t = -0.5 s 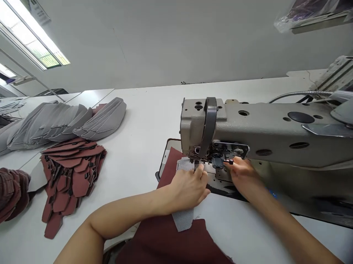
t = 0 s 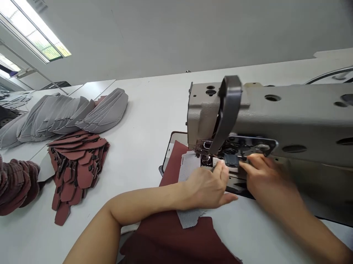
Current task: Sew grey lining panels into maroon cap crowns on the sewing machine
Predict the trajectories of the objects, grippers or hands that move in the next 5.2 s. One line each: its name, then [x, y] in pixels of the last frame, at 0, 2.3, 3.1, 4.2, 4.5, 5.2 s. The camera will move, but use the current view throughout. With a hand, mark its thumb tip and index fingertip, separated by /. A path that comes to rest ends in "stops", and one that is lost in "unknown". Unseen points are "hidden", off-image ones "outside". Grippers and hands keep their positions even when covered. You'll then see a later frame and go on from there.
maroon cap crown with grey lining: [171, 227] outside [182, 262] [180, 224] [180, 229] [177, 235]
left hand: [238, 198]/[225, 166] [228, 248]/outside [186, 229]/[199, 213] [186, 213]/[195, 195] [187, 212]/[195, 196] [185, 211]/[196, 198]
right hand: [254, 170]/[243, 172] outside outside unknown

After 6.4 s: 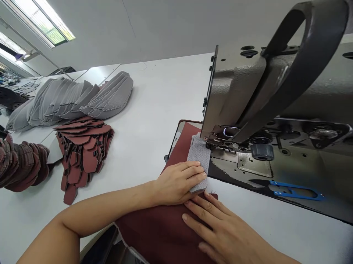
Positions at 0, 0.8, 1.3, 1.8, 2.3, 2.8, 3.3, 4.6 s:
maroon cap crown with grey lining: [175, 211] [177, 195] [181, 189] [185, 188] [188, 187] [186, 183] [187, 181] [182, 161]
left hand: [199, 190]/[206, 176] [201, 171]/[203, 166] [202, 161]/[204, 160] [197, 160]/[197, 166] [199, 160]/[196, 163] [199, 156]/[201, 161] [202, 159]/[200, 160] [202, 148]/[199, 155]
right hand: [198, 241]/[183, 217] [208, 245]/[185, 226] [207, 231]/[185, 212] [211, 246]/[187, 229] [214, 252]/[185, 223] [196, 239]/[176, 213] [188, 222]/[173, 203] [174, 182]/[169, 169]

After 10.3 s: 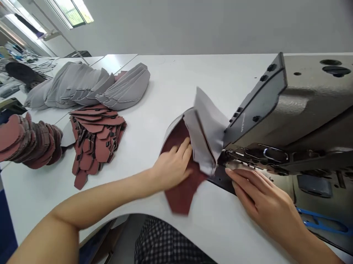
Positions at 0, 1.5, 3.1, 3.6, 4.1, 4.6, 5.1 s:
maroon cap crown with grey lining: [189, 154] [166, 219] [204, 202] [202, 198] [205, 200] [208, 201] [212, 199]
left hand: [189, 169]/[191, 147] [171, 197]/[178, 178] [213, 168]/[216, 169] [212, 168]/[215, 169] [211, 167]/[217, 169] [211, 166]/[218, 167] [213, 160]/[219, 162]
right hand: [238, 185]/[226, 173] [179, 195]/[189, 207] [262, 185]/[247, 180] unknown

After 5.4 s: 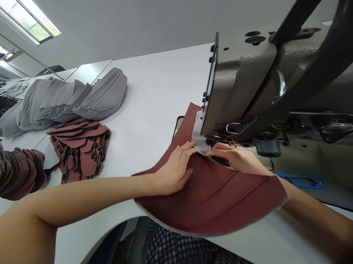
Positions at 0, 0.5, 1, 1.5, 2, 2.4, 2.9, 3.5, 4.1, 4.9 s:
maroon cap crown with grey lining: [201, 185] [190, 175] [185, 166] [180, 163] [176, 161] [177, 161] [188, 167] [188, 165] [188, 167] [190, 159]
left hand: [190, 168]/[200, 148] [198, 159]/[207, 159] [198, 155]/[206, 154] [197, 155]/[207, 153] [198, 155]/[206, 152] [198, 155]/[209, 149] [197, 215]/[225, 219] [200, 159]/[203, 156] [202, 154]/[204, 155] [205, 149]/[205, 148]
right hand: [214, 160]/[204, 157] [219, 168]/[208, 162] [227, 163]/[217, 159] [257, 145]/[267, 171] [305, 149]/[243, 161] [286, 153]/[242, 161] [289, 173]/[252, 169] [212, 160]/[203, 160] [221, 160]/[212, 164] [225, 158]/[209, 151]

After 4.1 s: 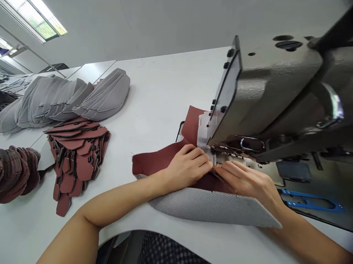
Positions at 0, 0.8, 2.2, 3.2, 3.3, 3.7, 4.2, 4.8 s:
maroon cap crown with grey lining: [190, 176] [193, 168] [188, 168] [182, 156] [180, 153] [181, 142] [181, 140] [182, 130]
left hand: [206, 164]/[208, 164] [210, 159]/[209, 157] [207, 155]/[209, 159] [211, 155]/[212, 155] [211, 156]/[208, 157] [212, 159]/[205, 162] [212, 154]/[209, 156] [206, 155]/[209, 158]
right hand: [226, 172]/[216, 174] [231, 169]/[214, 160] [220, 192]/[203, 177] [207, 199]/[193, 182] [205, 202]/[191, 183] [191, 191]/[183, 175] [193, 186]/[185, 170] [178, 172]/[179, 162]

